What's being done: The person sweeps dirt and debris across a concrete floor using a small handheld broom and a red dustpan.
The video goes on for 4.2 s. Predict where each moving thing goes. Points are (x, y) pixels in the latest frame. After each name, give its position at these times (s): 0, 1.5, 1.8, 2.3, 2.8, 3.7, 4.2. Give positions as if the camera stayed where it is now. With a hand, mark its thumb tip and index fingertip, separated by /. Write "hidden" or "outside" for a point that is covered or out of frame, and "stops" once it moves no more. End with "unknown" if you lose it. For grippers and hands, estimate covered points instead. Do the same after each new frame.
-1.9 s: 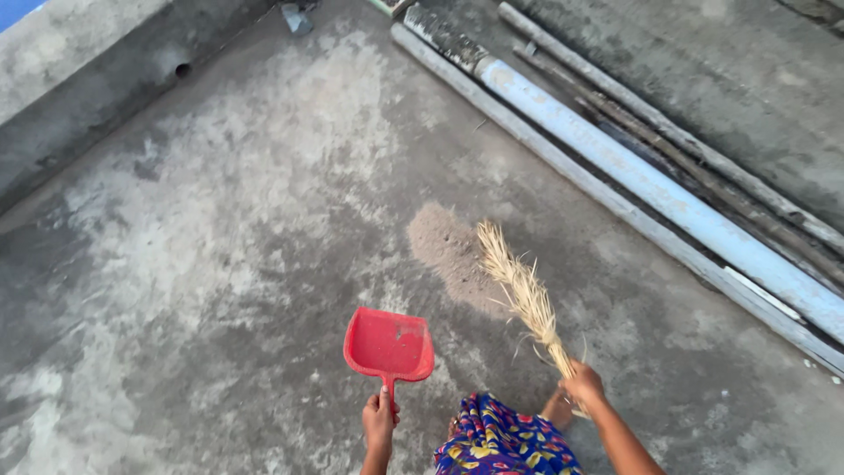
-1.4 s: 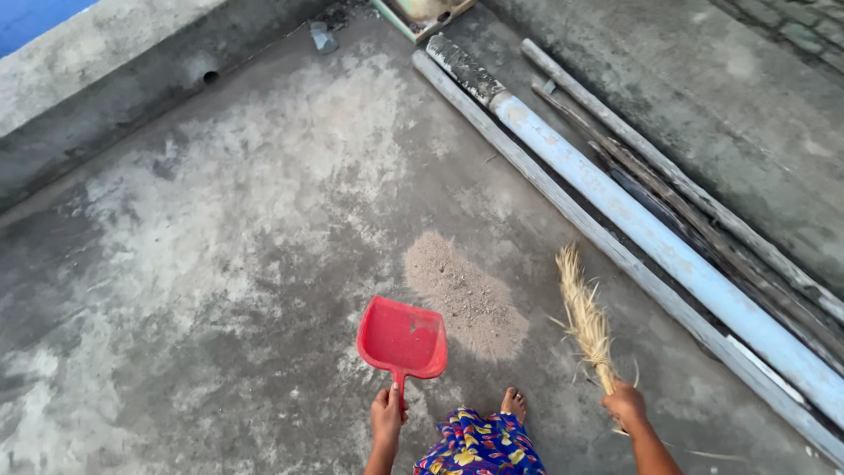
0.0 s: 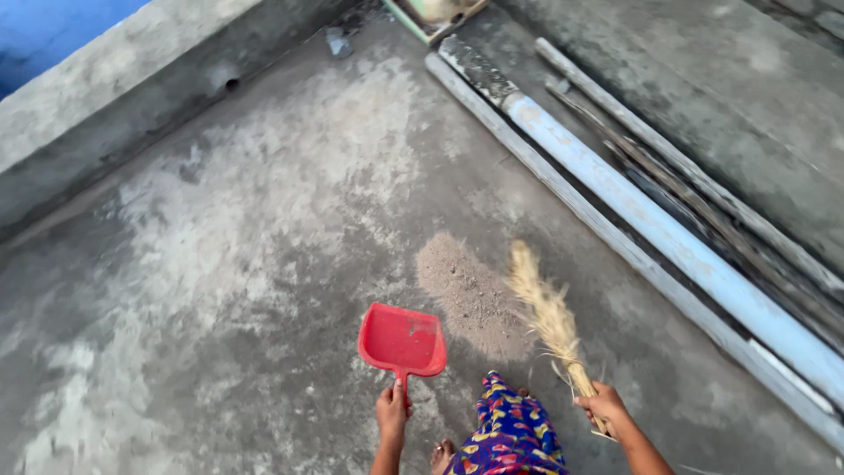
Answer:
red plastic dustpan: (402, 342) (567, 305) (570, 301) (538, 277) (470, 252) (506, 255) (477, 249)
small straw hand broom: (553, 323) (657, 394) (770, 465) (709, 390) (531, 223) (737, 398) (527, 223)
left hand: (398, 371)/(408, 385) (539, 327)/(535, 342) (541, 325)/(535, 342) (513, 304)/(513, 321) (458, 278)/(464, 296) (490, 277)/(488, 291) (470, 267)/(471, 286)
right hand: (564, 393)/(567, 385) (634, 466)/(644, 463) outside (646, 444)/(672, 442) (524, 288)/(529, 279) (673, 402)/(675, 409) (519, 300)/(523, 290)

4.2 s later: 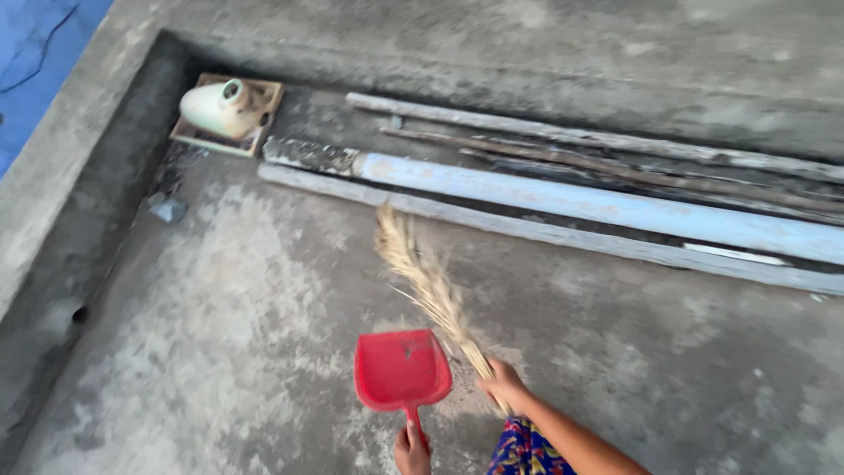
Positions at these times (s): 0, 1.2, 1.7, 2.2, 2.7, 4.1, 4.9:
red plastic dustpan: (402, 372) (446, 344) (448, 343) (486, 337) (529, 323) (308, 404) (202, 329)
small straw hand broom: (435, 297) (641, 360) (537, 337) (823, 406) (651, 374) (460, 318) (316, 299)
left hand: (406, 401)/(421, 414) (444, 381)/(451, 392) (441, 378)/(447, 390) (481, 373)/(481, 385) (520, 366)/(524, 381) (320, 453)/(341, 457) (197, 366)/(218, 372)
right hand: (476, 380)/(474, 365) (607, 433)/(618, 424) (541, 402)/(541, 399) (758, 422)/(759, 425) (667, 472)/(668, 453) (468, 373)/(475, 370) (323, 346)/(328, 344)

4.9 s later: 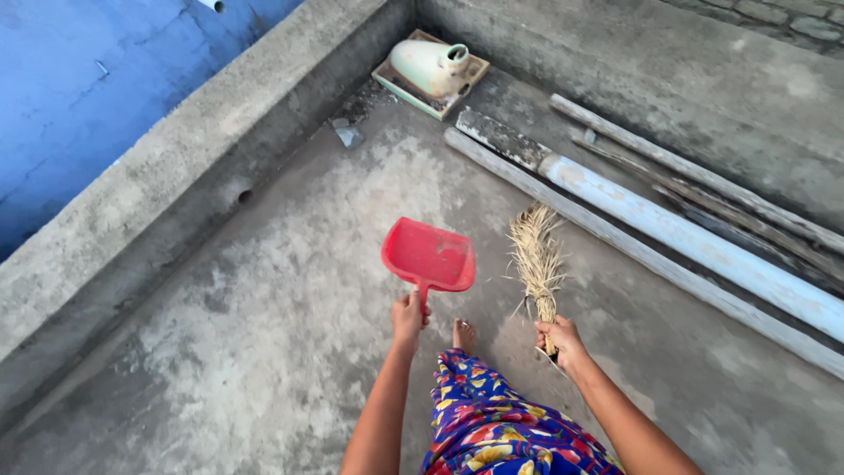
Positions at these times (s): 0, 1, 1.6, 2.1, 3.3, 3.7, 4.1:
red plastic dustpan: (429, 257) (456, 99) (494, 119) (555, 122) (521, 114) (498, 113) (515, 126)
small straw hand broom: (539, 273) (445, 164) (540, 172) (499, 210) (455, 175) (522, 214) (541, 249)
left hand: (415, 287)/(426, 300) (436, 117)/(439, 136) (472, 124)/(467, 142) (528, 129)/(522, 148) (495, 116)/(489, 135) (475, 114)/(469, 133) (492, 128)/(484, 146)
right hand: (532, 318)/(535, 318) (436, 196)/(439, 195) (512, 183)/(511, 186) (488, 243)/(495, 242) (435, 226)/(458, 215) (490, 241)/(490, 246) (487, 272)/(503, 276)

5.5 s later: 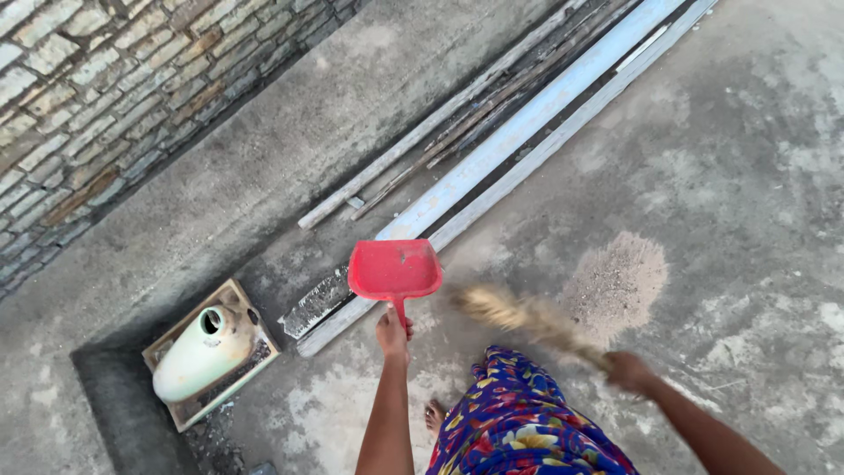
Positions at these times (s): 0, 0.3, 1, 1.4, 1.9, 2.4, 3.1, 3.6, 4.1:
red plastic dustpan: (394, 270) (393, 272) (408, 232) (427, 194) (432, 180) (440, 170) (459, 153) (496, 122) (493, 118)
small straw hand broom: (538, 325) (611, 254) (544, 267) (563, 250) (585, 213) (548, 246) (641, 178) (616, 197) (610, 188)
left hand: (388, 302)/(404, 315) (386, 300)/(403, 314) (401, 262)/(411, 279) (418, 218)/(427, 237) (423, 204)/(428, 223) (431, 192)/(437, 211) (451, 172)/(454, 193) (486, 143)/(486, 164) (483, 136)/(484, 157)
right hand: (595, 376)/(591, 359) (609, 325)/(620, 294) (573, 315)/(576, 313) (581, 312)/(587, 287) (603, 266)/(615, 247) (589, 311)/(591, 283) (628, 238)/(650, 215) (660, 249)/(657, 235) (644, 255)/(645, 230)

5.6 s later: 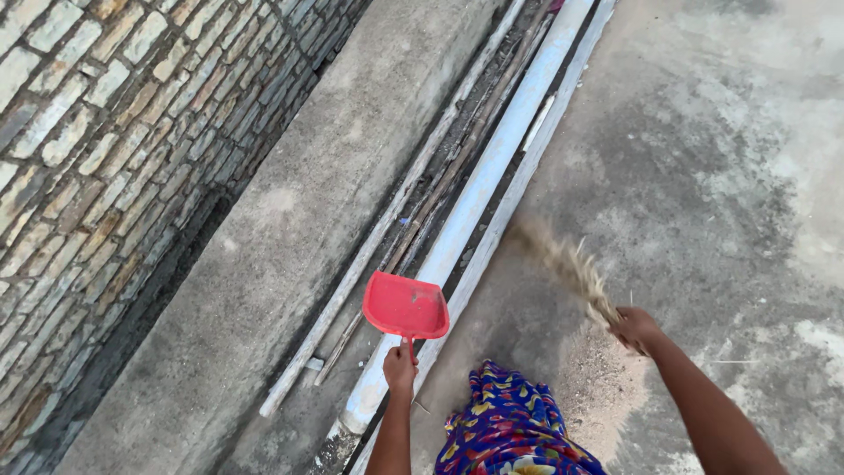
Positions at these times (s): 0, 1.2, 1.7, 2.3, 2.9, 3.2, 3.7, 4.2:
red plastic dustpan: (406, 307) (427, 298) (447, 285) (468, 254) (488, 201) (491, 193) (503, 176) (505, 176)
small straw hand broom: (576, 273) (590, 293) (634, 275) (640, 303) (635, 279) (652, 227) (656, 264) (691, 221)
left hand: (404, 333)/(413, 352) (425, 325)/(433, 343) (443, 312)/(450, 329) (459, 279)/(464, 298) (479, 221)/(480, 243) (485, 212)/(485, 234) (497, 194)/(499, 216) (505, 192)/(508, 213)
right hand: (604, 325)/(603, 310) (649, 364)/(636, 331) (670, 338)/(661, 311) (700, 355)/(690, 336) (699, 326)/(680, 304) (688, 277)/(679, 253) (720, 313)/(698, 287) (759, 254)/(742, 242)

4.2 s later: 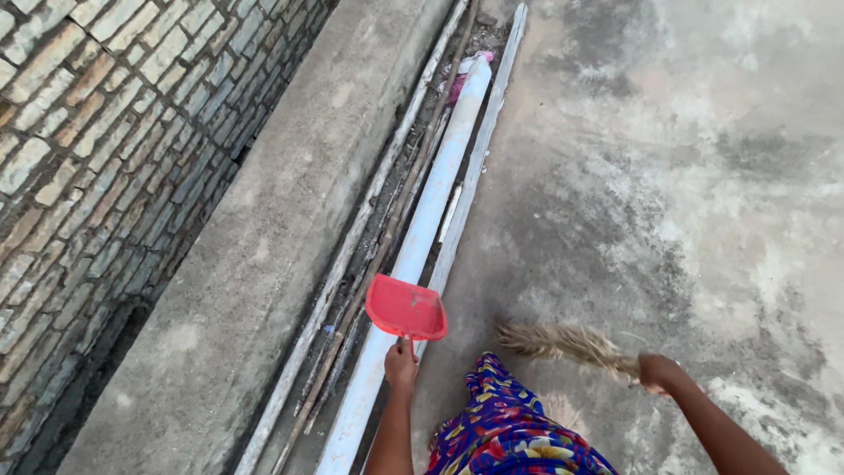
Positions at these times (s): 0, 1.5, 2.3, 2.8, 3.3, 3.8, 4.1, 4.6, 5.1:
red plastic dustpan: (406, 309) (426, 263) (449, 233) (456, 247) (426, 298) (425, 384) (442, 426) (452, 399) (453, 355)
small straw hand broom: (580, 347) (556, 328) (609, 292) (603, 222) (575, 225) (527, 325) (529, 362) (559, 246) (548, 329)
left hand: (407, 327)/(414, 346) (425, 280)/(428, 302) (448, 247)/(447, 268) (462, 264)/(471, 278) (438, 319)/(453, 326) (442, 401)/(463, 403) (461, 442)/(483, 441) (474, 416)/(493, 418) (472, 370)/(488, 377)
right hand: (642, 385)/(628, 367) (549, 366)/(549, 362) (581, 311)/(586, 314) (625, 273)/(626, 271) (607, 260)/(604, 257) (617, 328)/(594, 315) (587, 353)/(573, 348) (588, 278)/(587, 276) (608, 332)/(593, 323)

